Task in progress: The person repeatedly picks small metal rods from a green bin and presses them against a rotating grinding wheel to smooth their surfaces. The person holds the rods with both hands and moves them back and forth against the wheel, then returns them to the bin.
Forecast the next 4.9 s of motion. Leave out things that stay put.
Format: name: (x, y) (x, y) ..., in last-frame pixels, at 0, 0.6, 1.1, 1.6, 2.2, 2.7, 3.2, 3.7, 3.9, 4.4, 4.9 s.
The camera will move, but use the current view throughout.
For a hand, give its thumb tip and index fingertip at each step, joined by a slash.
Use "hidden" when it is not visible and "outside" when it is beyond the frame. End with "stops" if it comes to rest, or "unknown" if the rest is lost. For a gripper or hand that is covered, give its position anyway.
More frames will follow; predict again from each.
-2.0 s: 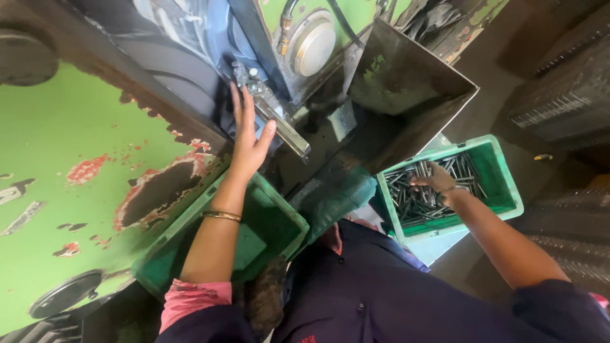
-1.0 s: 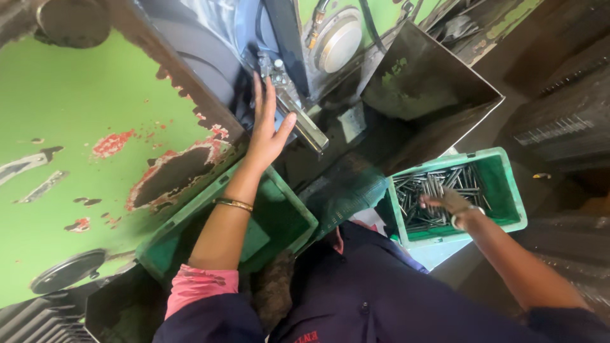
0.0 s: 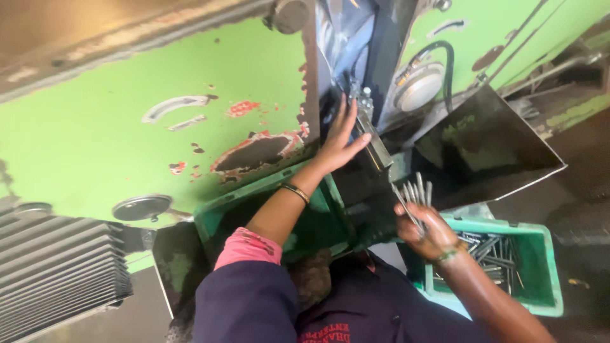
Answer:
bunch of small metal rods: (415, 202) (401, 187) (402, 182) (397, 179) (402, 184) (403, 184) (401, 182) (395, 184) (400, 185) (405, 185) (405, 181)
left hand: (369, 139)/(352, 99) (362, 143)/(349, 105) (365, 151)/(353, 106) (370, 160)/(349, 105) (366, 147)/(350, 109) (366, 154)/(351, 108) (363, 144)/(350, 108) (368, 160)/(348, 108) (362, 143)/(349, 109) (370, 165)/(350, 108) (362, 148)/(350, 109)
right hand: (414, 209)/(403, 212) (398, 173)/(394, 177) (401, 173)/(396, 173) (391, 178)/(387, 176) (404, 174)/(400, 171) (402, 177)/(399, 170) (400, 181)/(394, 193) (394, 174)/(386, 176) (402, 174)/(397, 169) (408, 176)/(407, 168) (406, 176)/(401, 172)

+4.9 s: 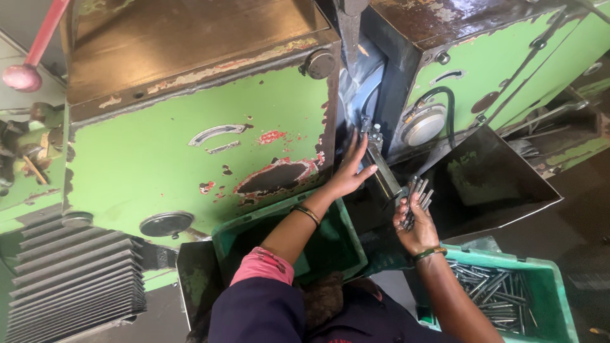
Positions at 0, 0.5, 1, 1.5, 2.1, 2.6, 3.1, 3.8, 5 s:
bunch of small metal rods: (416, 201) (406, 202) (412, 205) (411, 206) (408, 204) (409, 207) (414, 208) (413, 202) (404, 205)
left hand: (376, 169)/(365, 134) (383, 189)/(362, 133) (383, 176)/(365, 133) (381, 177)/(366, 134) (382, 179)/(364, 132) (379, 171)/(365, 134) (385, 192)/(363, 134) (377, 166)/(367, 133) (382, 189)/(362, 132)
right hand: (417, 196)/(412, 192) (406, 196)/(395, 197) (413, 196)/(409, 190) (412, 196)/(407, 191) (404, 202)/(398, 197) (408, 197)/(404, 198) (418, 196)/(413, 194) (416, 198)/(407, 188) (403, 196)/(394, 184)

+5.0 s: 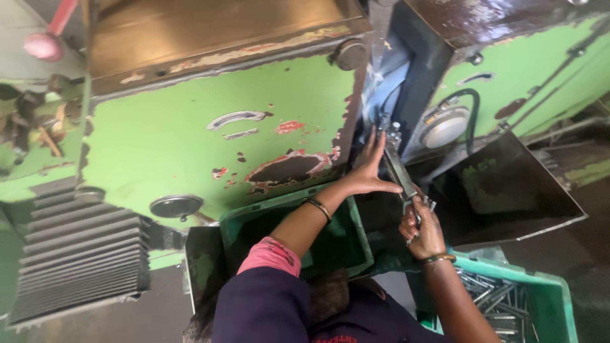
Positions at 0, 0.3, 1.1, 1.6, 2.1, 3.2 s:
left hand: (397, 191)/(381, 132) (395, 175)/(383, 131) (395, 177)/(382, 131) (393, 167)/(383, 134) (396, 180)/(383, 132) (396, 179)/(383, 134)
right hand: (419, 200)/(409, 187) (419, 197)/(416, 211) (414, 205)/(411, 206) (421, 200)/(419, 198) (437, 200)/(426, 197) (423, 202)/(417, 201)

